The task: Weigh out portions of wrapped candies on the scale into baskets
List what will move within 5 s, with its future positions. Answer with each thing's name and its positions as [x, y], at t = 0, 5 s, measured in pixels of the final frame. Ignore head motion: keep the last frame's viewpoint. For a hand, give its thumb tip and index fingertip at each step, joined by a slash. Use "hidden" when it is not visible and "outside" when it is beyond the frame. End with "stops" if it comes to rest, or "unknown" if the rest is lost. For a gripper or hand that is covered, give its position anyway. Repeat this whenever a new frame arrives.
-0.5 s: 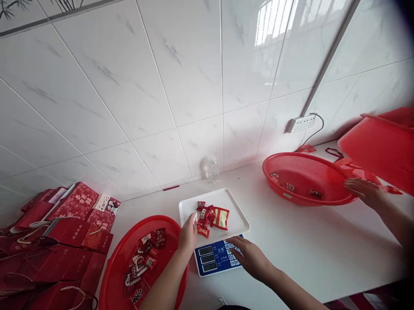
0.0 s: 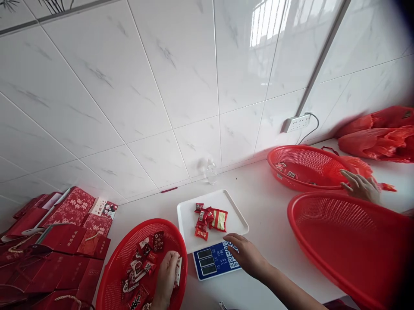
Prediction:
large white and red patterned packet: [178, 271] [148, 303]
left hand: [180, 256]/[179, 265] [158, 284]/[166, 271]
right hand: [228, 245]/[221, 239] [178, 303]/[170, 286]

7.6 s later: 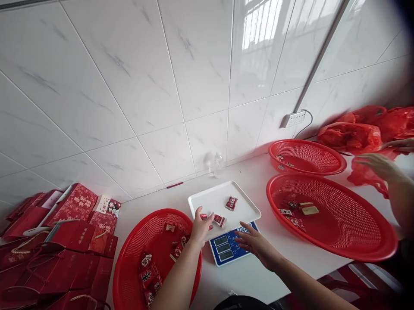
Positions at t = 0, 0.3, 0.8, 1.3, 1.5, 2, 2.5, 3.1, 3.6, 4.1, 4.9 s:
small red and orange candy: hidden hidden hidden hidden hidden hidden [167, 257] [210, 208] [212, 204] stops
left hand: [214, 212]/[203, 205] [192, 213]/[186, 206] [168, 284]/[156, 260] [163, 260]/[157, 259] [174, 297]/[167, 273] [181, 269]/[172, 253] [172, 264]/[170, 254] [216, 217]/[212, 202] [218, 208]/[214, 197] [207, 236]/[202, 220] [190, 273]/[184, 257]
right hand: [237, 229]/[240, 221] [242, 237]/[245, 228] [233, 251]/[231, 242] [234, 257]/[232, 248] [233, 259]/[230, 252] [232, 265]/[229, 259] [236, 266]/[233, 260] [240, 262]/[237, 257] [245, 251]/[241, 247] [234, 211]/[231, 201] [219, 219]/[216, 209]

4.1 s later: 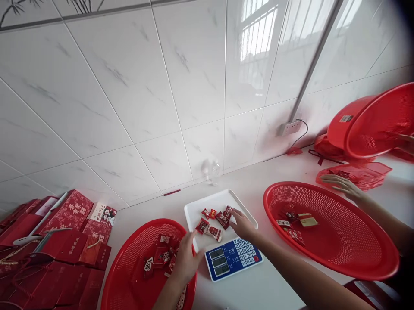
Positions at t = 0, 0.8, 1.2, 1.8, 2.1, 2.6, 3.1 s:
left hand: [202, 248]/[196, 231] [182, 289]/[177, 270] unknown
right hand: [230, 222]/[227, 211] [214, 230]/[212, 219] [229, 276]/[222, 268] [231, 287]/[222, 277] [232, 288]/[223, 277] [236, 289]/[226, 277] [242, 291]/[232, 279]

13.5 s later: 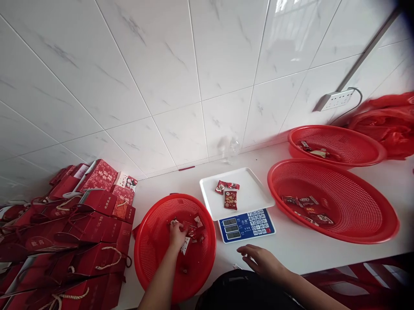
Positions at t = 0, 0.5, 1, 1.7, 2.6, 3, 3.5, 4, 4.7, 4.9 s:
round red plastic basket: [175, 249] [175, 249] [175, 249] [175, 249] [175, 249] [175, 249] [175, 249] [175, 249] [192, 233] [184, 238]
large white and red patterned packet: [186, 245] [200, 248] [220, 253] [238, 203] stops
small red square candy packet: hidden hidden [239, 214] [246, 189] stops
right hand: [242, 257]/[234, 254] [238, 253]/[231, 249] [242, 210]/[240, 209] [252, 219]/[247, 209] [243, 234]/[237, 226] [244, 236]/[238, 228] [253, 242]/[245, 233] [271, 230]/[265, 224] [298, 215]/[290, 214] [291, 209]/[285, 207]

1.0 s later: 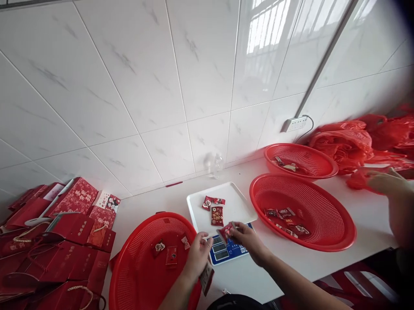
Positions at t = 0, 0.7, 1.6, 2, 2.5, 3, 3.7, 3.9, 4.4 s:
round red plastic basket: [156, 267] [156, 267] [156, 267] [156, 267] [156, 267] [156, 267] [178, 256] [169, 264] [163, 257]
large white and red patterned packet: [207, 278] [224, 219] stops
small red square candy packet: [226, 232] [232, 204] stops
left hand: [213, 238]/[212, 237] [224, 234]/[227, 223] [174, 258]/[173, 249] [176, 289]/[168, 264] [188, 250]/[184, 238] [191, 261]/[192, 257] [204, 275]/[196, 260] [193, 296]/[188, 273] [202, 246]/[198, 235]
right hand: [227, 227]/[226, 226] [237, 235]/[234, 226] [229, 253]/[224, 244] [231, 255]/[225, 247] [240, 261]/[232, 251] [256, 247]/[251, 240] [278, 228]/[272, 228] [272, 223]/[267, 221] [232, 224]/[217, 214]

